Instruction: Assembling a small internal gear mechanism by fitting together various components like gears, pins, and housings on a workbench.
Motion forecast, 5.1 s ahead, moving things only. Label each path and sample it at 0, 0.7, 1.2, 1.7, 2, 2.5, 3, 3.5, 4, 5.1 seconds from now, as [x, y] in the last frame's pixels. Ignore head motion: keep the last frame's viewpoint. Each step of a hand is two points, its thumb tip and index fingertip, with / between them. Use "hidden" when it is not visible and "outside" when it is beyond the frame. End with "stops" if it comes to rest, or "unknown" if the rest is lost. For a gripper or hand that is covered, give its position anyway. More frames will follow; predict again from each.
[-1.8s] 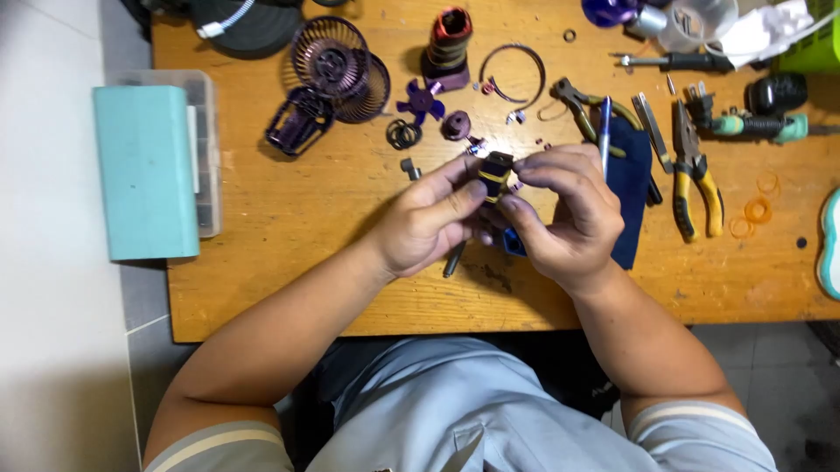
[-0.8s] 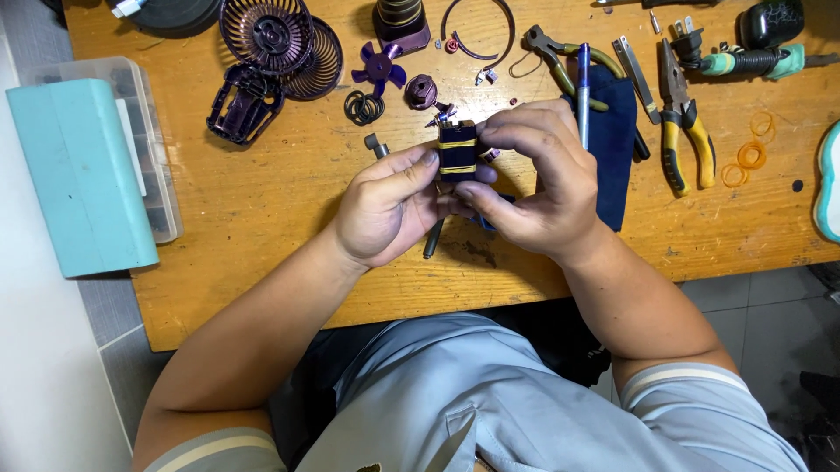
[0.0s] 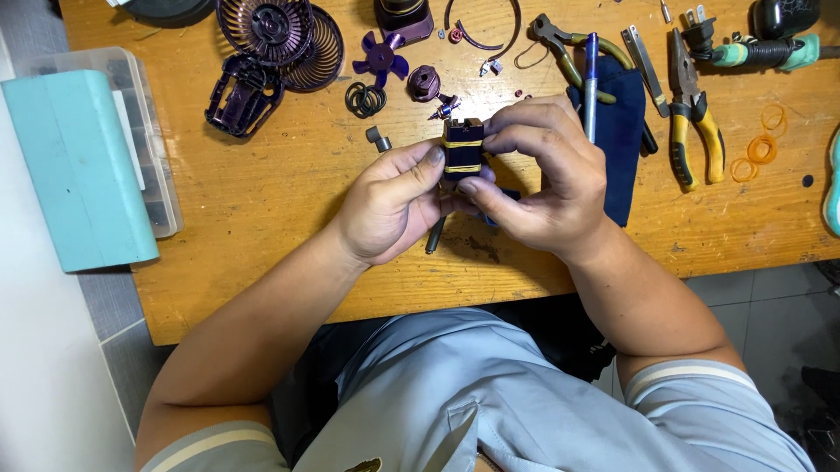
dark purple block wrapped with yellow bands: [463, 149] [459, 145] [451, 147] [438, 132] [437, 127] [436, 129] [445, 137] [446, 136] [455, 162] [475, 171]
yellow rubber band: [774, 117] hidden hidden hidden hidden hidden hidden [505, 107] [503, 126] [489, 155]
left hand: [439, 153]/[477, 148] [426, 136]/[473, 137] [423, 143]/[456, 135] [413, 132]/[466, 113] [411, 130]/[455, 105] [412, 127]/[459, 104] [430, 144]/[457, 121] [446, 153]/[451, 125] [479, 193]/[472, 145] [473, 185]/[486, 149]
right hand: [461, 173]/[487, 148] [461, 176]/[492, 147] [458, 174]/[478, 147] [753, 106]/[769, 92] [773, 105]/[773, 96] [810, 91]/[809, 86] [674, 93]/[693, 90] [521, 112]/[534, 108] [518, 141]/[543, 133] [507, 152]/[535, 163]

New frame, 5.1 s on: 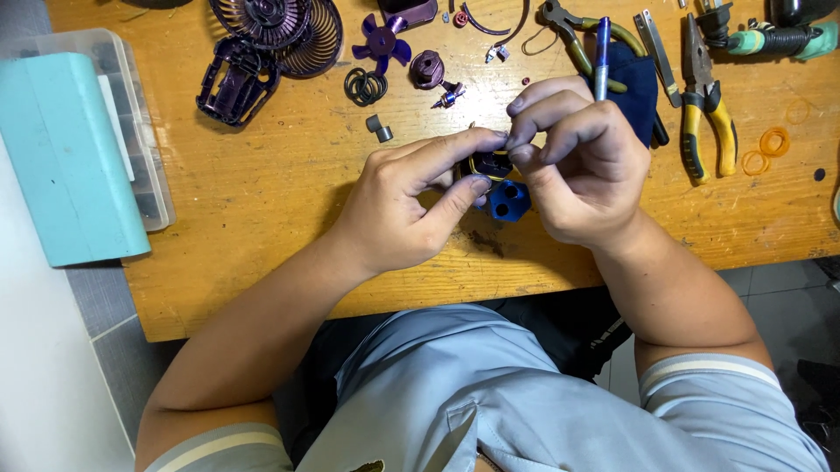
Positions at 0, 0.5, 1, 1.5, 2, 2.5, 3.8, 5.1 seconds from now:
dark purple block wrapped with yellow bands: [488, 165] [478, 165] [473, 160] [483, 175] [469, 153] [479, 140] [446, 120] [438, 113]
yellow rubber band: [505, 148] [506, 154] [492, 152] [502, 163] [477, 171] [483, 145] [446, 154] [456, 136]
left hand: [486, 180]/[501, 141] [476, 179]/[490, 145] [470, 167]/[487, 132] [477, 183]/[497, 152] [464, 167]/[475, 127] [463, 160]/[475, 119] [431, 117]/[444, 69] [436, 122]/[427, 69]
right hand: [524, 145]/[554, 157] [546, 149]/[575, 170] [497, 159]/[505, 155] [518, 153]/[522, 157] [478, 182]/[480, 190] [484, 163]/[478, 172] [461, 189]/[449, 186] [481, 154]/[463, 172]

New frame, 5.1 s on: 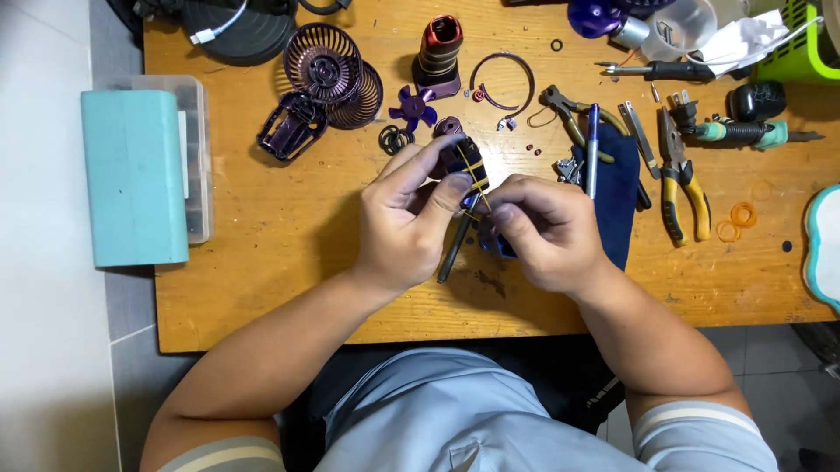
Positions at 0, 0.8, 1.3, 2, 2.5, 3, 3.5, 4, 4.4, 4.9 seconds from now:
dark purple block wrapped with yellow bands: [465, 164] [442, 148] [464, 174] [500, 239] [494, 235] [484, 211] [469, 182] [463, 173] [456, 168] [462, 182]
yellow rubber band: [476, 184] [452, 178] [466, 195] [502, 233] [498, 230] [492, 209] [472, 192] [463, 191] [459, 191] [460, 202]
left hand: [463, 170]/[459, 131] [428, 140]/[441, 120] [446, 167]/[468, 152] [490, 245]/[506, 214] [484, 250]/[493, 216] [480, 227]/[477, 197] [468, 183]/[473, 159] [444, 173]/[465, 145] [437, 168]/[457, 151] [439, 180]/[471, 161]
right hand: [496, 200]/[479, 215] [478, 216]/[466, 221] [493, 200]/[485, 212] [505, 202]/[510, 217] [506, 200]/[514, 219] [512, 213]/[515, 225] [482, 230]/[482, 224] [478, 225]/[470, 213] [478, 236]/[475, 235] [493, 223]/[488, 225]

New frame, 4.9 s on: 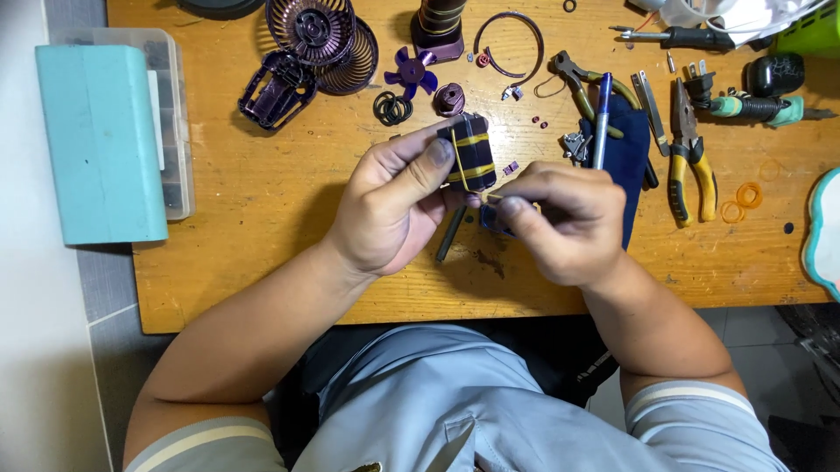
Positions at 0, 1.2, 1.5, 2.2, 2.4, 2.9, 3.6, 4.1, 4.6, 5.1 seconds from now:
dark purple block wrapped with yellow bands: [470, 153] [505, 211] [504, 206] [499, 171] [484, 156] [474, 150] [474, 156] [488, 186] [482, 173] [490, 214]
yellow rubber band: [467, 176] [515, 201] [517, 197] [506, 183] [488, 171] [470, 164] [465, 171] [478, 195] [470, 202] [479, 235]
left hand: [445, 151]/[481, 131] [489, 221]/[514, 185] [491, 218]/[507, 177] [483, 186]/[493, 146] [478, 167]/[483, 127] [460, 150]/[476, 114] [454, 150]/[484, 136] [474, 175]/[501, 152] [463, 160]/[495, 157] [476, 196]/[514, 179]
right hand: [502, 200]/[495, 201] [576, 194]/[590, 121] [580, 218]/[601, 171] [543, 241]/[567, 247] [513, 250]/[531, 256] [484, 242]/[479, 224] [508, 196]/[513, 194] [540, 209]/[558, 193] [483, 270]/[480, 272] [565, 301]/[624, 273]

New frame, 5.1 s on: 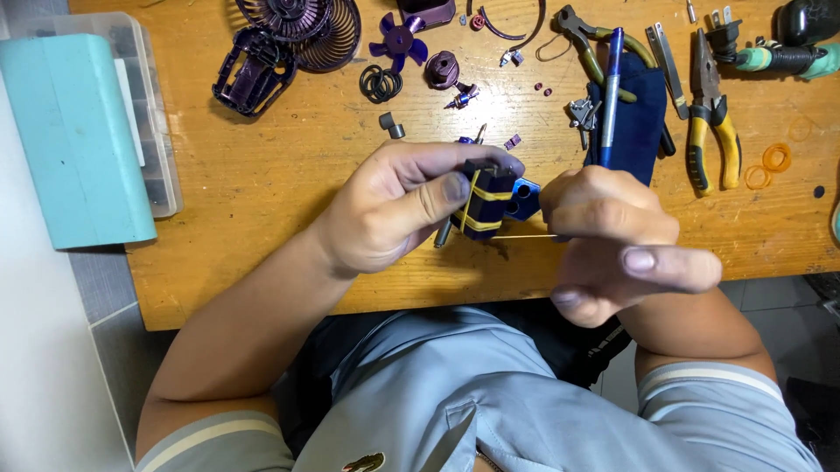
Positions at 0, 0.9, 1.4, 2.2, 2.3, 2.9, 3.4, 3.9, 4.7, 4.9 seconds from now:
dark purple block wrapped with yellow bands: [484, 201] [481, 143] [490, 156] [513, 159] [517, 161] [497, 187] [497, 204] [494, 199] [491, 198] [488, 191]
yellow rubber band: [472, 226] [481, 137] [492, 152] [514, 155] [519, 159] [499, 176] [495, 189] [492, 186] [490, 184] [485, 177]
left hand: [467, 183]/[511, 160] [466, 152]/[488, 105] [475, 170]/[492, 126] [484, 159]/[501, 125] [495, 164]/[506, 129] [489, 205]/[501, 160] [489, 220]/[499, 179] [487, 214]/[495, 175] [485, 215]/[494, 172] [484, 209]/[489, 167]
right hand: [567, 294]/[632, 266] [637, 230]/[676, 34] [619, 224]/[654, 33] [565, 195]/[680, 45] [559, 194]/[676, 50] [520, 192]/[653, 61] [568, 206]/[665, 70] [572, 205]/[679, 84] [565, 203]/[692, 86] [558, 202]/[693, 83]

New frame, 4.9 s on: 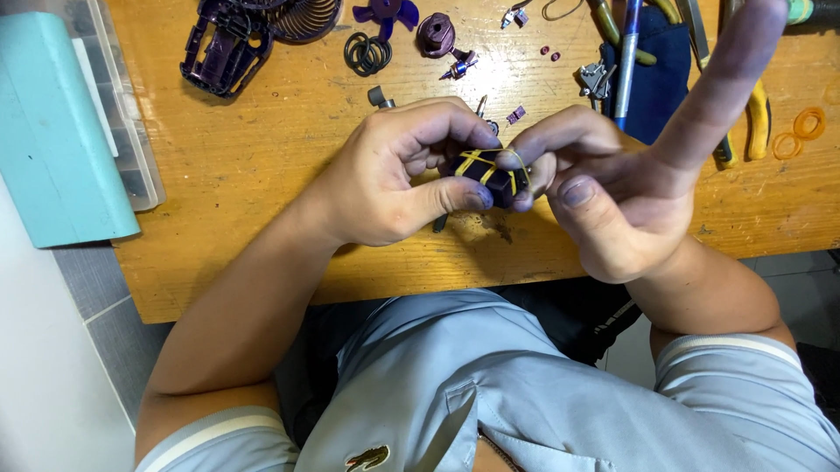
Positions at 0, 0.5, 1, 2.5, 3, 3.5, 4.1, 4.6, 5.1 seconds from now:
dark purple block wrapped with yellow bands: [490, 176] [494, 167] [489, 153] [495, 124] [494, 124] [490, 122] [494, 119] [499, 108] [489, 122]
yellow rubber band: [486, 160] [493, 158] [490, 150] [495, 126] [493, 127] [491, 122] [492, 116] [499, 106] [486, 128]
left hand: [485, 196]/[491, 148] [495, 189]/[489, 147] [499, 183]/[483, 124] [490, 148]/[453, 125] [491, 151]/[452, 125] [494, 149]/[456, 123] [469, 141]/[447, 109] [489, 161]/[446, 102] [491, 150]/[457, 122]
right hand: [567, 186]/[731, 43] [548, 168]/[667, 65] [587, 120]/[639, 14] [525, 144]/[523, 87] [527, 142]/[523, 85] [524, 137]/[514, 84] [509, 152]/[525, 91] [538, 127]/[524, 67] [512, 130]/[491, 77]

